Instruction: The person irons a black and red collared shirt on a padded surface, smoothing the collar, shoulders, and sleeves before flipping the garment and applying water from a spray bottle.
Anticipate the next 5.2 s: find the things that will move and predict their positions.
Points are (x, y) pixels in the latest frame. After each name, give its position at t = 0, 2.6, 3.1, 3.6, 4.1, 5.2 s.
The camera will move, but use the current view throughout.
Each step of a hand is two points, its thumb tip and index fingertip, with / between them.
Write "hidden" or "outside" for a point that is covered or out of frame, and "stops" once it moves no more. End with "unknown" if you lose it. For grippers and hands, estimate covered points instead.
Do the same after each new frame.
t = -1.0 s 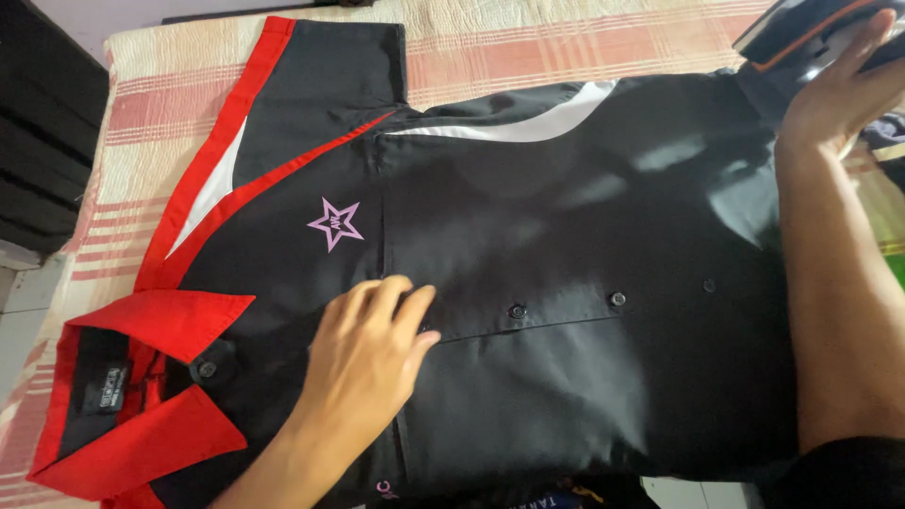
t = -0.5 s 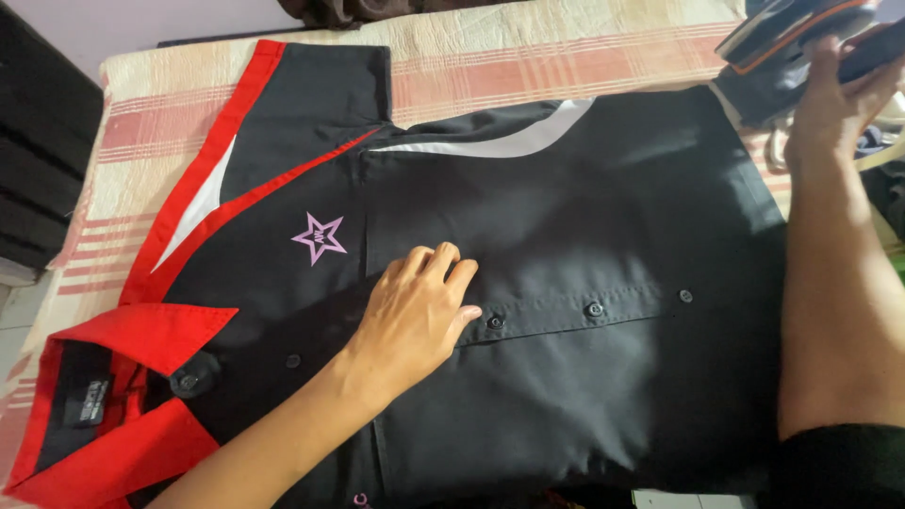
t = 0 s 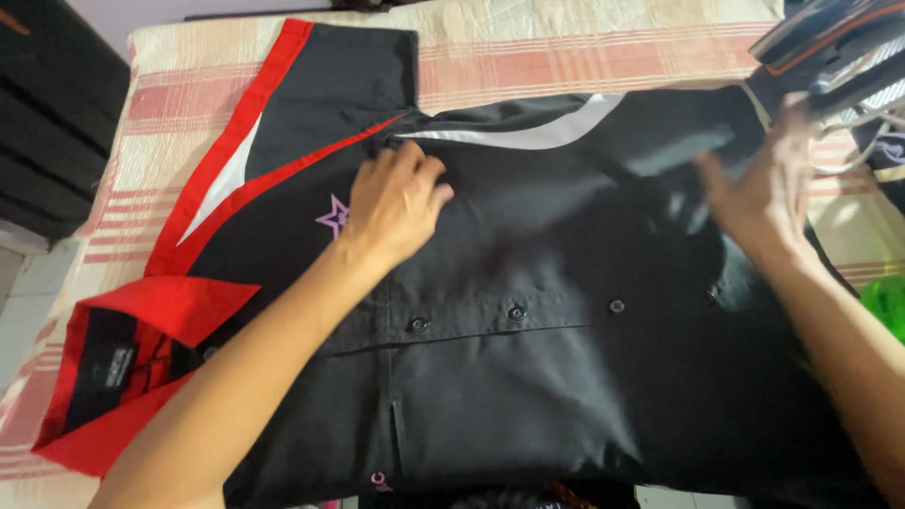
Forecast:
black and red collared shirt: (467, 283) (464, 122) (449, 170) (433, 168) (443, 179) (477, 153)
left hand: (446, 188)/(434, 173) (194, 168)/(168, 128) (256, 310)/(251, 289) (282, 337)/(257, 260) (238, 268)/(215, 262) (240, 132)/(227, 153)
right hand: (715, 149)/(819, 105) (765, 153)/(779, 163) (672, 246)/(672, 173) (459, 330)/(441, 300) (432, 328)/(419, 296) (403, 260)/(378, 242)

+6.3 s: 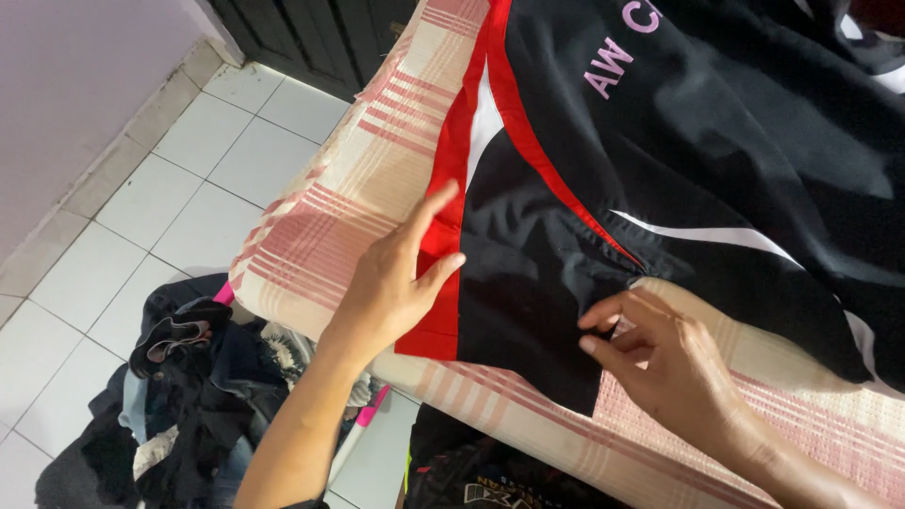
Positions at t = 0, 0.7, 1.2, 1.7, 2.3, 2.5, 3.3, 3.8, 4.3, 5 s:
black and red collared shirt: (714, 156) (702, 133) (702, 133) (698, 126) (690, 127) (695, 123) (704, 124) (667, 116) (772, 121) (772, 121)
left hand: (463, 259)/(457, 188) (532, 318)/(483, 237) (533, 304)/(487, 225) (430, 248)/(410, 219) (418, 248)/(415, 250) (414, 251)/(408, 241) (408, 265)/(421, 247) (419, 252)/(423, 236) (525, 294)/(521, 230) (717, 407)/(794, 369)
right hand: (591, 342)/(586, 330) (518, 233)/(486, 193) (489, 88)/(482, 43) (460, 74)/(457, 67) (469, 57)/(460, 52) (475, 38)/(449, 48) (510, 18)/(519, 4) (449, 173)/(445, 121) (500, 425)/(482, 336) outside

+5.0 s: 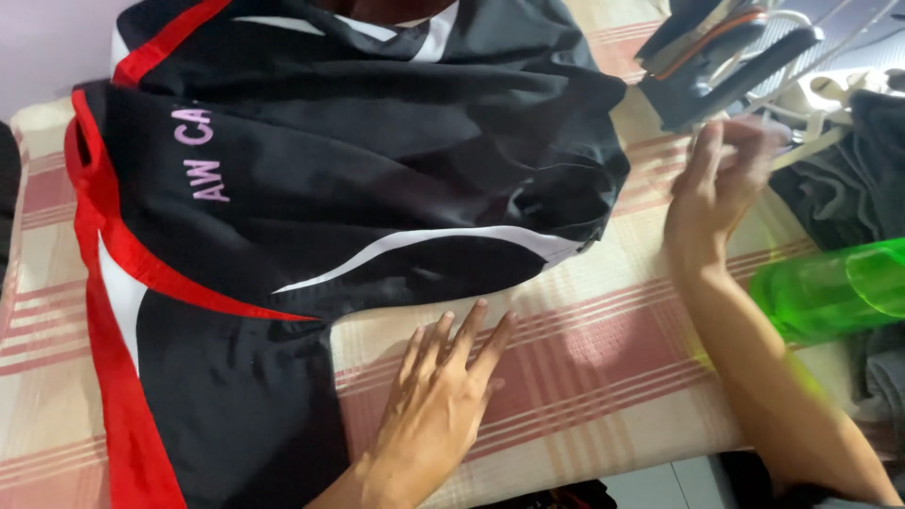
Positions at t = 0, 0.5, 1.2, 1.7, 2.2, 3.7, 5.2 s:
chrome clothes iron with gray handle: (724, 59) (713, 36) (283, 289) (270, 229) (268, 229) (242, 254) (257, 377)
left hand: (492, 383)/(510, 319) (420, 399)/(423, 350) (262, 458)/(259, 452) (268, 455)/(262, 453) (165, 346)/(178, 342) (156, 397)/(132, 402) (64, 365)/(69, 367)
right hand: (706, 126)/(718, 143) (753, 15)/outside (211, 269)/(243, 223) (180, 201)/(207, 179) (201, 207)/(218, 178) (157, 248)/(179, 209) (241, 385)/(227, 339)

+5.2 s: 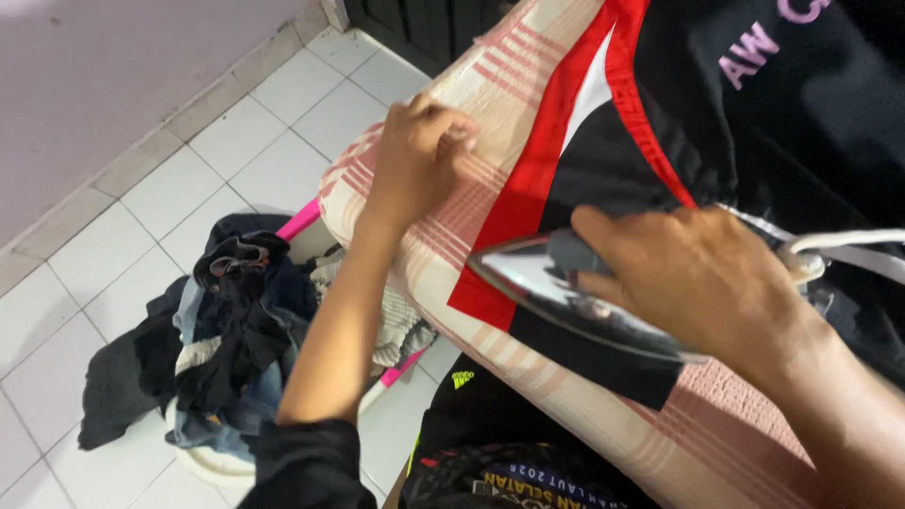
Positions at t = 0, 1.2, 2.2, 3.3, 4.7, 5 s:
chrome clothes iron with gray handle: (601, 290) (604, 282) (604, 291) (611, 294) (598, 321) (609, 275)
left hand: (469, 137)/(470, 142) (603, 51)/(572, 46) (608, 10)/outside (629, 1)/(630, 4) (330, 234)/(347, 229) (494, 338)/(497, 318)
right hand: (579, 280)/(608, 240) (581, 295)/(631, 262) (579, 304)/(626, 273) (579, 320)/(619, 279) (582, 318)/(629, 290) (601, 254)/(653, 237)

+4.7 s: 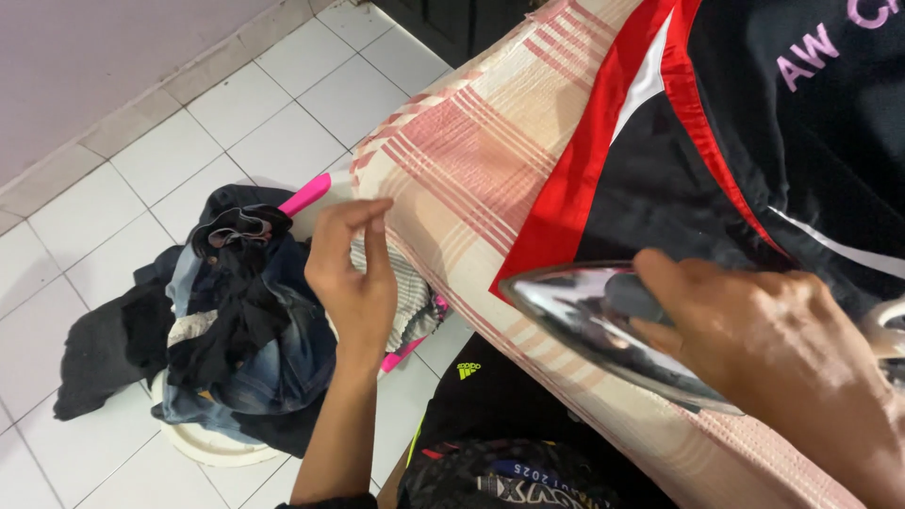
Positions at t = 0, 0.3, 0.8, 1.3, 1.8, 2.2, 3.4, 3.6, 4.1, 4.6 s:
chrome clothes iron with gray handle: (643, 325) (657, 279) (658, 228) (671, 163) (681, 136) (681, 145) (689, 226) (691, 229) (663, 314) (657, 321)
left hand: (370, 214)/(388, 210) (539, 336)/(545, 316) (556, 373)/(563, 330) (546, 363)/(556, 325) (539, 360)/(557, 325) (539, 351)/(554, 319) (537, 341)/(550, 310) (538, 342)/(542, 311) (491, 329)/(486, 319) (465, 313)/(471, 307)
right hand: (627, 321)/(680, 296) (651, 257)/(708, 243) (653, 176)/(699, 157) (667, 94)/(705, 60) (712, 54)/(718, 32) (689, 69)/(719, 57) (672, 179)/(716, 153) (671, 192)/(711, 165) (645, 337)/(690, 293) (641, 332)/(676, 290)

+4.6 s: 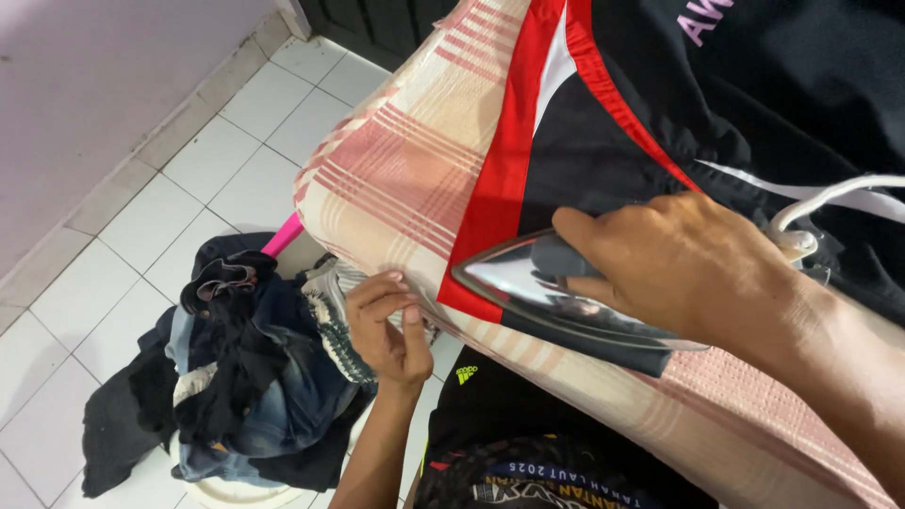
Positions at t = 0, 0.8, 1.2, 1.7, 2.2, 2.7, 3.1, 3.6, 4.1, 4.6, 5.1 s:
chrome clothes iron with gray handle: (587, 280) (554, 303) (603, 265) (616, 146) (609, 169) (617, 88) (631, 111) (641, 160) (644, 110) (649, 177) (628, 120)
left hand: (406, 307)/(413, 300) (350, 307)/(366, 293) (471, 360)/(486, 313) (525, 354)/(541, 312) (520, 344)/(542, 308) (521, 348)/(543, 312) (521, 339)/(544, 304) (519, 315)/(540, 283) (529, 359)/(550, 322) (524, 339)/(547, 304) (521, 339)/(545, 307)
right hand: (575, 294)/(598, 248) (564, 289)/(558, 286) (587, 249)/(636, 223) (600, 80)/(633, 56) (590, 109)/(625, 88) (632, 3)/(624, 8) (622, 41)/(639, 36) (634, 104)/(661, 89) (647, 36)/(663, 36) (625, 122)/(662, 103) (650, 43)/(651, 24)

